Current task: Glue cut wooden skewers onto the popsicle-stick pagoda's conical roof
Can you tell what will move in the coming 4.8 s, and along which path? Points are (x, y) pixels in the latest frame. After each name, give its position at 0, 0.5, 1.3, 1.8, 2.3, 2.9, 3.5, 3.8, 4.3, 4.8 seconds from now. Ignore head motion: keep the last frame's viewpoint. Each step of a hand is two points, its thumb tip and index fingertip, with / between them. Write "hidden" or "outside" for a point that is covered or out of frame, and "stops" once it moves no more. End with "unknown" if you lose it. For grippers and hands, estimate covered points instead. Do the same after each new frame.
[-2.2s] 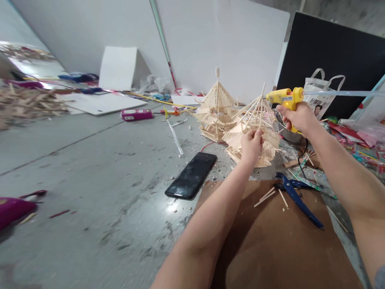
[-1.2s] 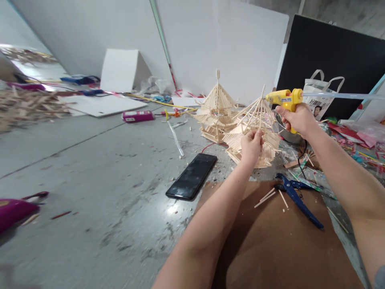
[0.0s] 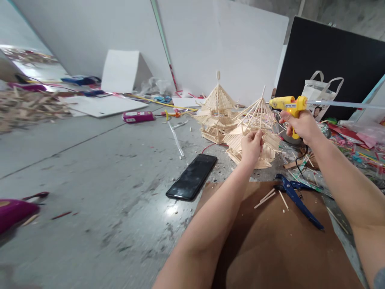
yellow hot glue gun: (291, 106) (295, 117) (328, 152) (321, 165) (322, 167) (322, 171) stops
left hand: (261, 131)/(263, 137) (261, 132)/(264, 136) (261, 141)/(261, 141) (241, 167)/(242, 162) (240, 166)/(240, 159) (240, 165)/(240, 156) (240, 167)/(242, 162) (244, 168)/(245, 160) (245, 168)/(246, 161) (241, 165)/(244, 163)
right hand: (279, 113)/(283, 117) (284, 124)/(287, 130) (320, 151)/(320, 157) (315, 162)/(317, 168) unknown

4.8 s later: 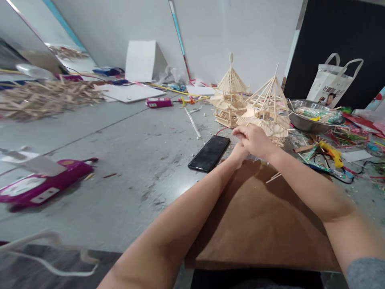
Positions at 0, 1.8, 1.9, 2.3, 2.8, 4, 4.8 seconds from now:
stick pagoda with open roof frame: (265, 117) (268, 118) (268, 118) (268, 118) (266, 118) (271, 123) (275, 131)
left hand: (252, 145)/(254, 143) (312, 172)/(283, 183) (297, 131)/(281, 155) (242, 127)/(245, 132) (255, 145)/(254, 141) (269, 154)/(270, 155) (273, 165)/(275, 164)
right hand: (238, 134)/(230, 136) (279, 143)/(269, 147) (274, 151)/(267, 173) (285, 149)/(285, 150) (282, 153)/(282, 146) (290, 158)/(288, 153) (289, 175)/(288, 174)

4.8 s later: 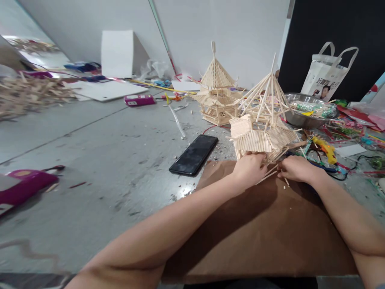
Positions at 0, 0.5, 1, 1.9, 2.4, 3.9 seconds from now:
cut wooden skewer: (272, 170) hidden hidden (267, 109) (262, 99) (262, 99)
cut wooden skewer: (267, 177) (270, 180) (272, 185) stops
left hand: (263, 165)/(265, 164) (268, 170)/(261, 174) (265, 191)/(255, 192) (267, 117)/(267, 128) (253, 123)/(252, 134) (255, 119)/(253, 131)
right hand: (280, 175)/(281, 173) (277, 175)/(275, 176) (291, 182)/(290, 182) (259, 107)/(270, 114) (281, 84)/(280, 85) (284, 95)/(272, 90)

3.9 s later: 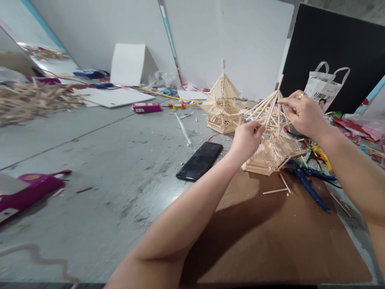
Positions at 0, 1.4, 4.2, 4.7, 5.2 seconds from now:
bunch of long wooden skewers: hidden hidden hidden (324, 84) (299, 135)
clear green-printed plastic wrappers: hidden hidden hidden (324, 91) (297, 153)
left hand: (263, 129)/(261, 139) (290, 199)/(285, 202) (297, 214)/(294, 206) (298, 208)/(296, 201) unknown
right hand: (289, 109)/(278, 104) (311, 156)/(309, 157) unknown

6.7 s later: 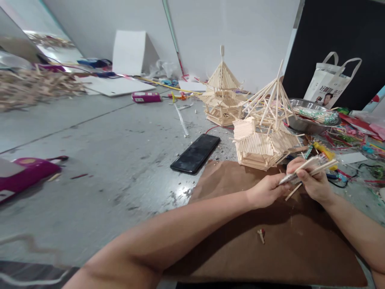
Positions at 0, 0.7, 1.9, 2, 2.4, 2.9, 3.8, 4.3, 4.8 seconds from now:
bunch of long wooden skewers: (310, 169) (306, 171) (303, 170) (303, 170) (303, 169) (305, 172) (313, 160) (307, 160) (308, 158)
clear green-printed plastic wrappers: (296, 175) (295, 177) (288, 178) (287, 178) (290, 177) (285, 180) (298, 171) (294, 170) (296, 168)
left hand: (294, 187)/(288, 193) (295, 187)/(288, 196) (292, 186)/(293, 186) (293, 185)/(293, 185) (295, 186)/(288, 193) (292, 187)/(287, 193) (297, 183)/(289, 191) (292, 182)/(286, 189) (293, 179)/(285, 186)
right hand: (297, 173)/(288, 174) (303, 178)/(290, 173) (285, 179)/(276, 181) (285, 178)/(275, 180) (312, 165)/(298, 163) (294, 176)/(285, 180) (337, 137)/(327, 143) (327, 142)/(315, 145) (332, 136)/(323, 140)

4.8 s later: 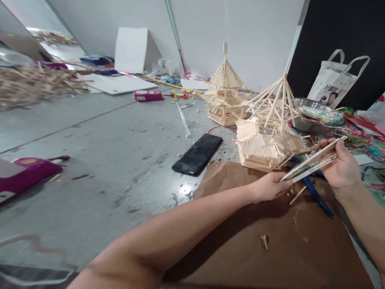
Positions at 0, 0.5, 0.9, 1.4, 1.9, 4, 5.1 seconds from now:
bunch of long wooden skewers: (315, 161) (334, 157) (330, 165) (324, 176) (315, 194) (340, 146) (307, 161)
clear green-printed plastic wrappers: (302, 171) (308, 175) (297, 162) (294, 157) (305, 159) (282, 182) (287, 188)
left hand: (299, 183)/(290, 190) (294, 186)/(290, 194) (285, 176)/(282, 184) (287, 176)/(284, 183) (290, 177)/(285, 186) (269, 180)/(272, 180) (278, 189)/(273, 183)
right hand: (340, 138)/(331, 142) (381, 133)/(373, 135) unknown

